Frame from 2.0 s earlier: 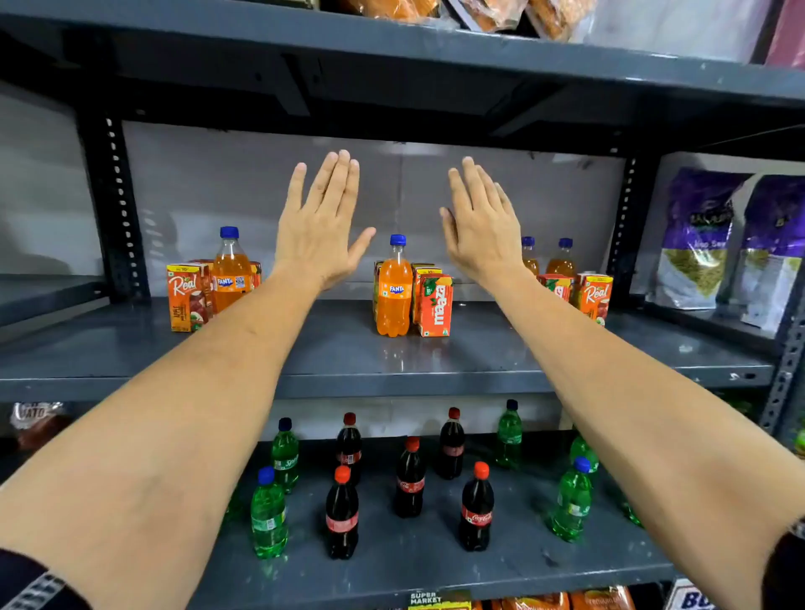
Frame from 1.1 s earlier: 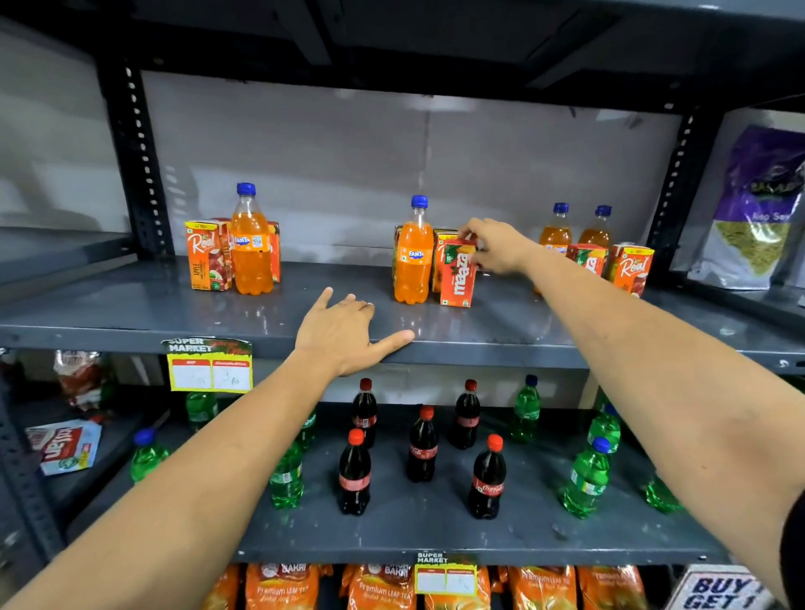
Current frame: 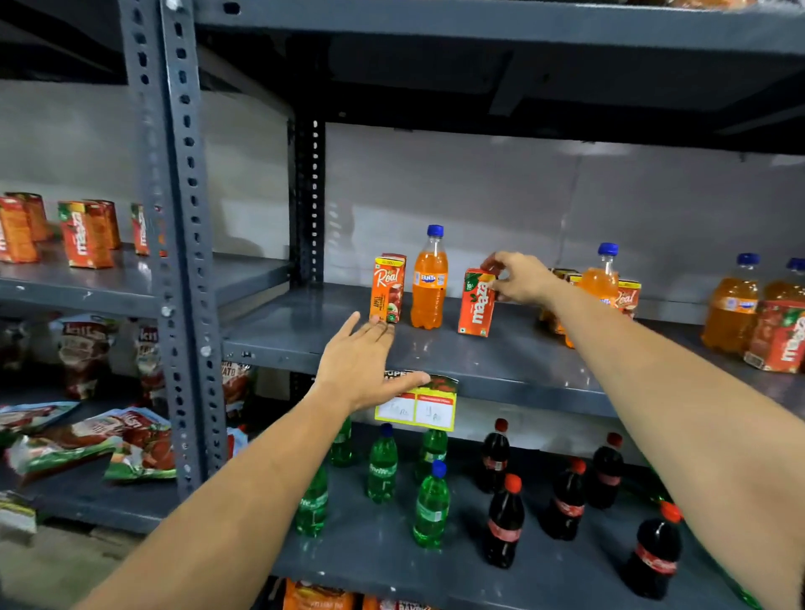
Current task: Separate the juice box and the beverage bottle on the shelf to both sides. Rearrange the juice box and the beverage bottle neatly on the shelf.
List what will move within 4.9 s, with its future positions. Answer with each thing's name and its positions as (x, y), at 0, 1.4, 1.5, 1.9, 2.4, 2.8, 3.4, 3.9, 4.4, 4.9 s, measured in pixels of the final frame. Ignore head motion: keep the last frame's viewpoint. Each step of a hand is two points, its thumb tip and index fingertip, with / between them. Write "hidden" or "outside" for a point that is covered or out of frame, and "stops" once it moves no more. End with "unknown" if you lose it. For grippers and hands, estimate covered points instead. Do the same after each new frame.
orange Fanta bottle: (430, 282) (573, 316) (604, 316) (642, 310) stops
red Maaza juice box: (780, 336) (780, 336) (780, 336) (780, 336) (780, 336) (793, 340) (712, 348) (487, 312) (423, 299) (430, 304)
left hand: (427, 376)/(389, 321) (539, 406)/(489, 348) (579, 407)/(521, 348) (621, 402)/(550, 360) (673, 408)/(599, 363) (750, 420)/(660, 371) (627, 399)/(552, 358) (444, 371)/(392, 327) (392, 372)/(357, 332) (392, 371)/(359, 334)
right hand: (491, 281)/(487, 265) (558, 286)/(572, 270) (593, 287)/(606, 270) (633, 286)/(644, 268) (716, 291)/(719, 272) outside/(772, 298) (721, 317)/(698, 300) (487, 282)/(479, 270) (420, 278)/(421, 266) (385, 271)/(388, 252)

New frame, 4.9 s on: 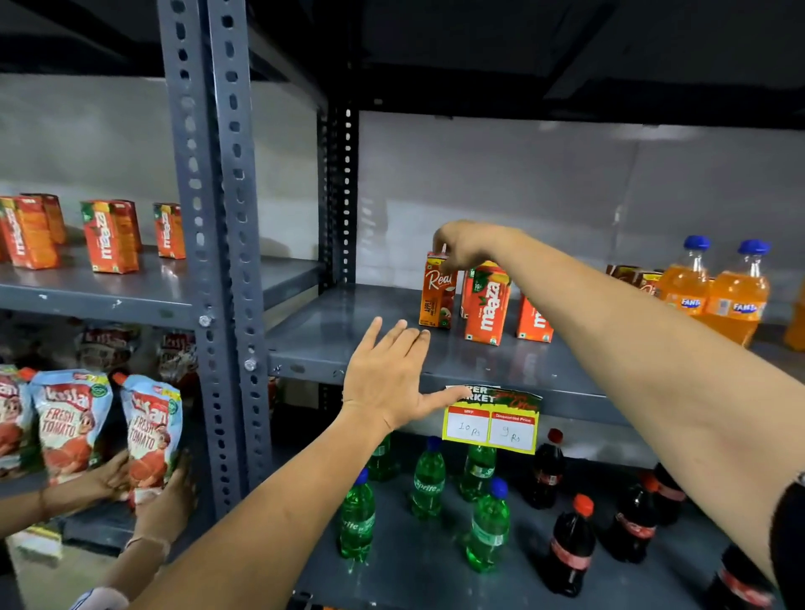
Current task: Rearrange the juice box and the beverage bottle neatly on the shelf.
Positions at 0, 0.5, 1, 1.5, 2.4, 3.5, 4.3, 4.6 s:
orange Fanta bottle: (737, 302) (737, 302) (737, 302) (737, 302) outside outside stops
orange Real juice box: (438, 292) (482, 307) (616, 306) (623, 319) stops
orange Fanta bottle: (686, 287) (686, 287) (686, 287) (686, 287) (686, 287) (686, 287) (686, 287) (683, 304)
left hand: (461, 386)/(414, 342) (467, 382)/(403, 342) (654, 396)/(558, 345) (659, 399)/(567, 366) outside/(754, 371) (740, 410)/(623, 350) (704, 415)/(605, 351) (706, 414)/(609, 351)
right hand: (438, 272)/(438, 250) (493, 276)/(482, 261) (622, 277)/(610, 263) (658, 257)/(653, 228) outside (753, 237)/(758, 218) (616, 290)/(618, 277) (670, 253)/(668, 247)

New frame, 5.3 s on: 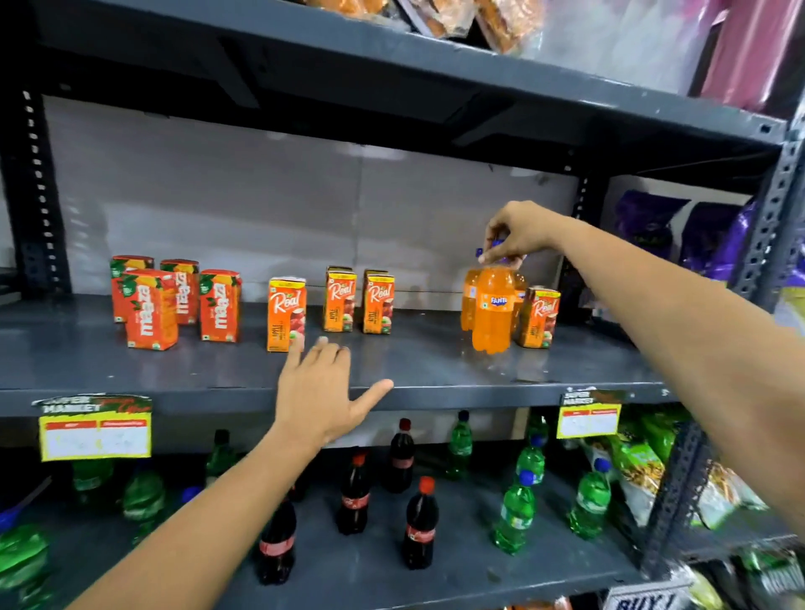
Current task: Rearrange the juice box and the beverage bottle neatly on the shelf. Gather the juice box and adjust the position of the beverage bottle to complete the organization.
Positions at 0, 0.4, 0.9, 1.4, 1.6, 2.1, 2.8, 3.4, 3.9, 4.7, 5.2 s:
red Maaza juice box: (150, 309) (150, 309) (150, 309) (150, 309) (150, 309) (150, 309) (150, 309) (150, 309) (150, 309) (48, 303) (14, 300)
orange Fanta bottle: (494, 302) (566, 304) (575, 315) stops
orange Real juice box: (538, 317) (538, 317) (538, 317) (536, 316) (534, 306) (488, 320) (384, 316) (382, 316) (355, 310) stops
left hand: (387, 380)/(340, 362) (505, 375)/(444, 349) (505, 387)/(446, 365) (487, 392)/(418, 355) (468, 394)/(400, 357) (388, 398)/(330, 360) (319, 400)/(277, 371) (316, 400)/(274, 364) (135, 401)/(87, 368) (52, 402)/(26, 372) (12, 335)/(28, 343)
right hand: (480, 264)/(489, 256) (556, 269)/(561, 259) (558, 284)/(558, 271) (549, 301)/(522, 278) (549, 286)/(524, 267) (495, 293)/(476, 279) (397, 294)/(388, 279) (371, 294)/(379, 265) (213, 276)/(228, 261) (74, 286)/(95, 265) (146, 253)/(163, 240)

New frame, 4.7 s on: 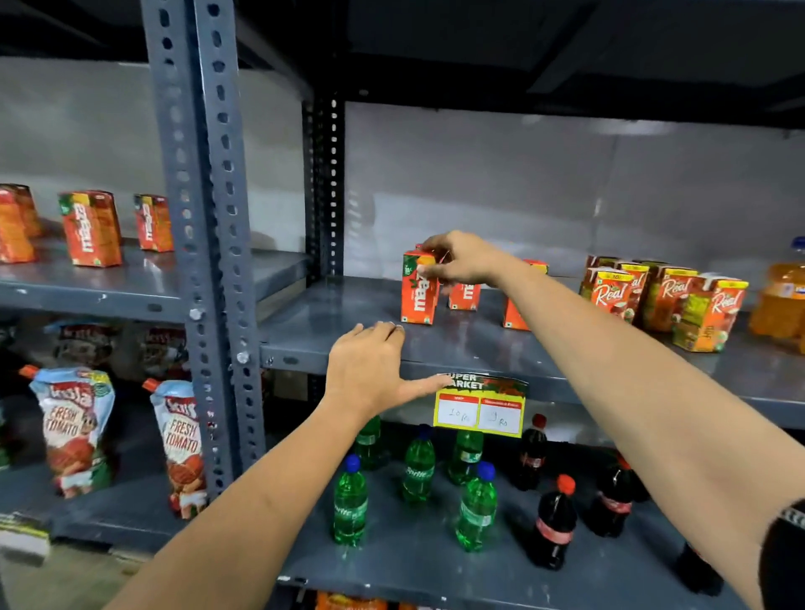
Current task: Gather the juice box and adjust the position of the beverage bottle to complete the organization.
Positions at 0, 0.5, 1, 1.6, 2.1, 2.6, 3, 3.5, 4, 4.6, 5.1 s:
red Maaza juice box: (517, 309) (517, 309) (523, 295) (481, 292) (475, 291) stops
orange Real juice box: (608, 293) (608, 293) (608, 293) (608, 293) (608, 293) (608, 293) (608, 293) (599, 308) (635, 308) (656, 311) (649, 310)
orange Real juice box: (708, 313) (708, 313) (708, 313) (708, 313) (708, 313) (708, 313) (708, 313) (732, 316) (730, 315) (726, 314) (720, 316)
left hand: (449, 377)/(395, 346) (439, 317)/(411, 322) (425, 267)/(436, 248) (428, 265)/(432, 248) (426, 263)/(429, 249) (432, 269)/(432, 247) (492, 269)/(484, 245) (616, 299)/(599, 270) (655, 294)/(640, 270) (675, 293)/(662, 271) (672, 292)/(659, 270)
right hand: (421, 273)/(422, 253) (486, 244)/(489, 230) (524, 270)/(503, 262) (480, 265)/(464, 254) (474, 264)/(461, 252) (488, 273)/(473, 253) (588, 279)/(582, 259) (726, 299)/(693, 270) (721, 286)/(693, 267) (723, 285)/(701, 267) (723, 292)/(701, 267)

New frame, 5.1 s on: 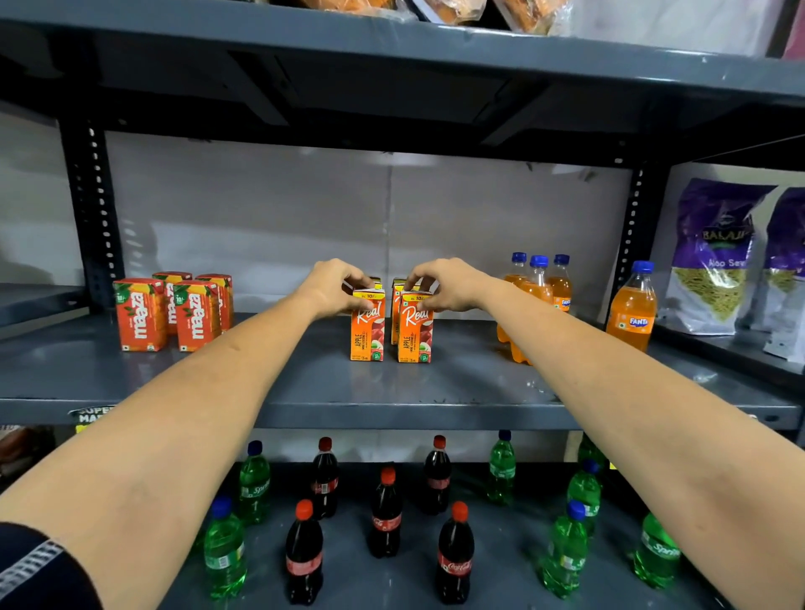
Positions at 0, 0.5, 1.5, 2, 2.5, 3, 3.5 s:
orange Fanta bottle: (533, 292) (533, 292) (533, 292) (543, 314) (551, 313) (538, 312) (537, 313)
orange Fanta bottle: (633, 313) (633, 313) (633, 313) (616, 317) (599, 314) (591, 315) (590, 315)
left hand: (371, 307)/(370, 287) (371, 313)/(363, 274) (549, 309)/(509, 267) (557, 317)/(532, 279) (563, 317)/(539, 278) (545, 316)/(525, 278) (545, 317)/(526, 278)
right hand: (417, 305)/(408, 283) (422, 326)/(417, 287) (626, 319)/(654, 280) (609, 318)/(614, 279) (597, 314)/(595, 279) (594, 315)/(589, 280) (590, 314)/(587, 277)

